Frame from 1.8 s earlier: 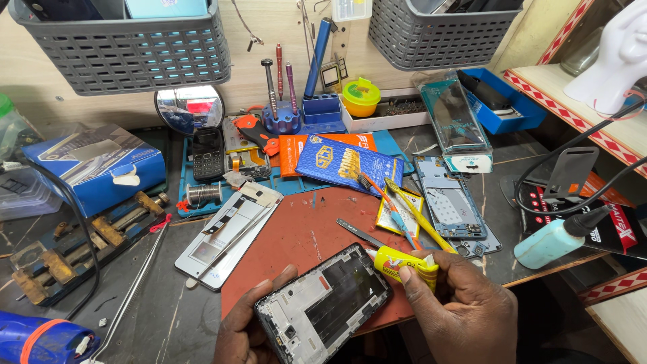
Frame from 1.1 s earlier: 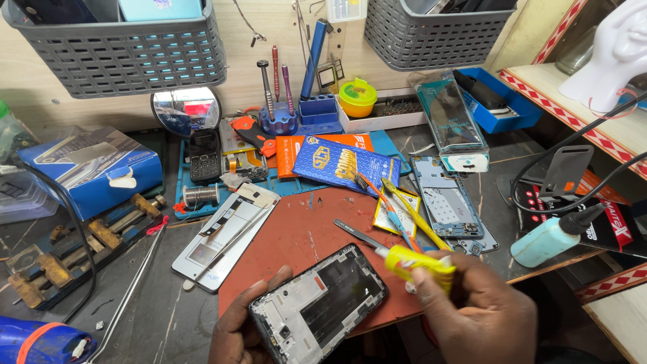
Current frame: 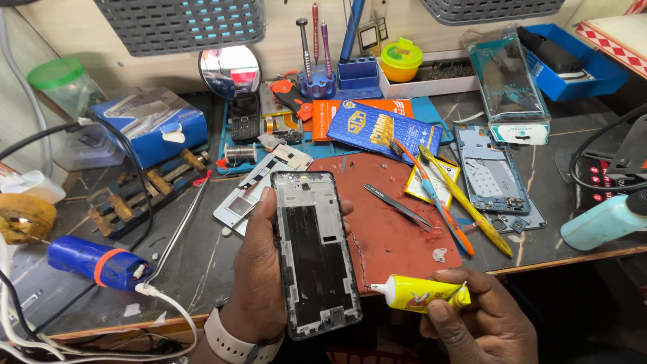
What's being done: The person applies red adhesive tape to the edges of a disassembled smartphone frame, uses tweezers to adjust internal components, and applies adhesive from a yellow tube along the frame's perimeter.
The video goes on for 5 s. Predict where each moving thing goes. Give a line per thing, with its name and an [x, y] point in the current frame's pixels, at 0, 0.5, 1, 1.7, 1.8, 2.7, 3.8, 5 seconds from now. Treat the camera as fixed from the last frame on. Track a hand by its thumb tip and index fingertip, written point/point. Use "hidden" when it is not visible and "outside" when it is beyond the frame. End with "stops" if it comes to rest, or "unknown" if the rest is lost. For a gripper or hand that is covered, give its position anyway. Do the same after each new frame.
black smartphone frame: [315, 254] [314, 246] [323, 241] [327, 244] [327, 244] [325, 241] [325, 249] [339, 283]
yellow glue tube: [424, 294] [418, 304] [410, 287] [402, 276] [403, 277] [412, 290] [421, 305] [425, 297]
left hand: [264, 188]/[340, 203] [260, 221]/[315, 196] [276, 227]/[318, 195] [290, 235]/[311, 198] [290, 235]/[310, 198] [290, 234]/[304, 191] [303, 261]/[303, 196] [338, 314]/[325, 215]
right hand: [437, 307]/[444, 282] [431, 311]/[447, 293] [415, 293]/[437, 276] [406, 287]/[422, 269] [407, 291]/[423, 272] [416, 300]/[432, 280] [427, 314]/[438, 292] [433, 305]/[450, 280]

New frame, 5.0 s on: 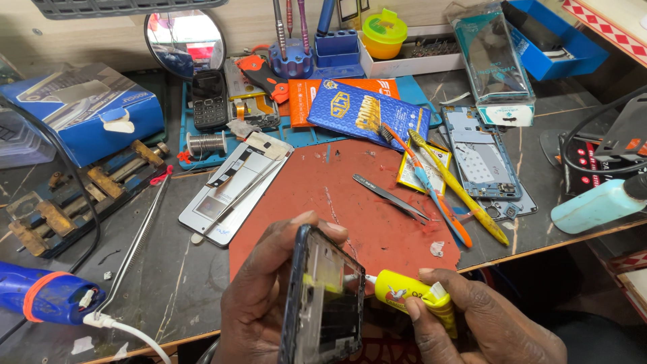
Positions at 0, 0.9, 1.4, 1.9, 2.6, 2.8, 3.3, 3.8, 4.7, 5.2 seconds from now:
black smartphone frame: [326, 301] [320, 305] [312, 264] [319, 265] [320, 262] [320, 260] [326, 282] [268, 279] [287, 283] [298, 292]
yellow glue tube: [411, 296] [411, 294] [421, 266] [388, 267] [400, 282] [404, 287] [411, 296] [444, 287] [339, 349] [401, 254]
left hand: [330, 345]/[302, 217] [328, 357]/[308, 227] [278, 301]/[278, 196] [289, 290]/[280, 194] [297, 284]/[283, 194] [296, 281]/[283, 191] [321, 295]/[289, 211] [182, 285]/[269, 201] [223, 211]/[311, 213] [245, 217]/[344, 244]
right hand: [421, 304]/[437, 277] [422, 313]/[422, 277] [427, 291]/[449, 253] [394, 291]/[414, 261] [401, 292]/[422, 270] [409, 296]/[428, 275] [418, 302]/[432, 278] [457, 319]/[471, 267] [356, 360]/[350, 321] [406, 264]/[430, 225]

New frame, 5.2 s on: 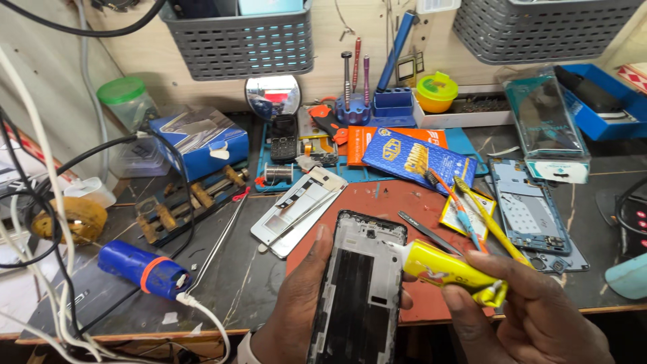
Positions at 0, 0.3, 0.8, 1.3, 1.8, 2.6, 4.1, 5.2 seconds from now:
black smartphone frame: [359, 291] [373, 295] [401, 313] [406, 317] [407, 320] [406, 317] [404, 317] [400, 318]
yellow glue tube: [452, 274] [513, 263] [542, 300] [529, 304] [526, 292] [521, 311] [524, 318] [539, 325]
left hand: [323, 225]/[401, 258] [375, 257]/[411, 237] [400, 347]/[433, 275] [408, 354]/[437, 277] [402, 358]/[440, 278] [405, 353]/[440, 278] [393, 347]/[438, 281] [386, 351]/[433, 282]
right hand: [456, 284]/[480, 250] [531, 275]/[560, 228] [574, 302]/[581, 243] [559, 302]/[565, 245] [553, 286]/[565, 237] [553, 318]/[552, 247] [557, 326]/[556, 255] [572, 337]/[581, 269]

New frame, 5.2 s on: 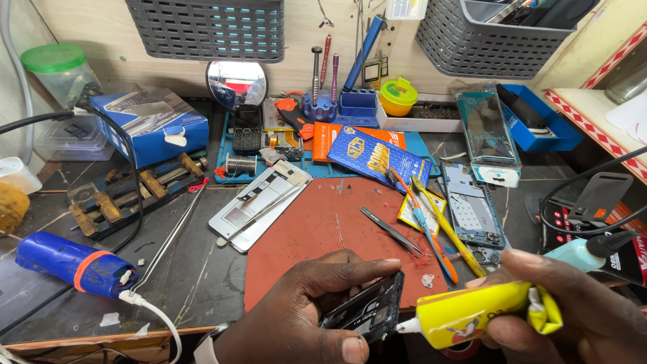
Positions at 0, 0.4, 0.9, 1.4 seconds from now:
yellow glue tube: [482, 312] [477, 314] [471, 323] [479, 319]
right hand: [508, 321]/[519, 261] [509, 275]/[476, 300] [494, 273]/[486, 286] [523, 275]/[513, 307]

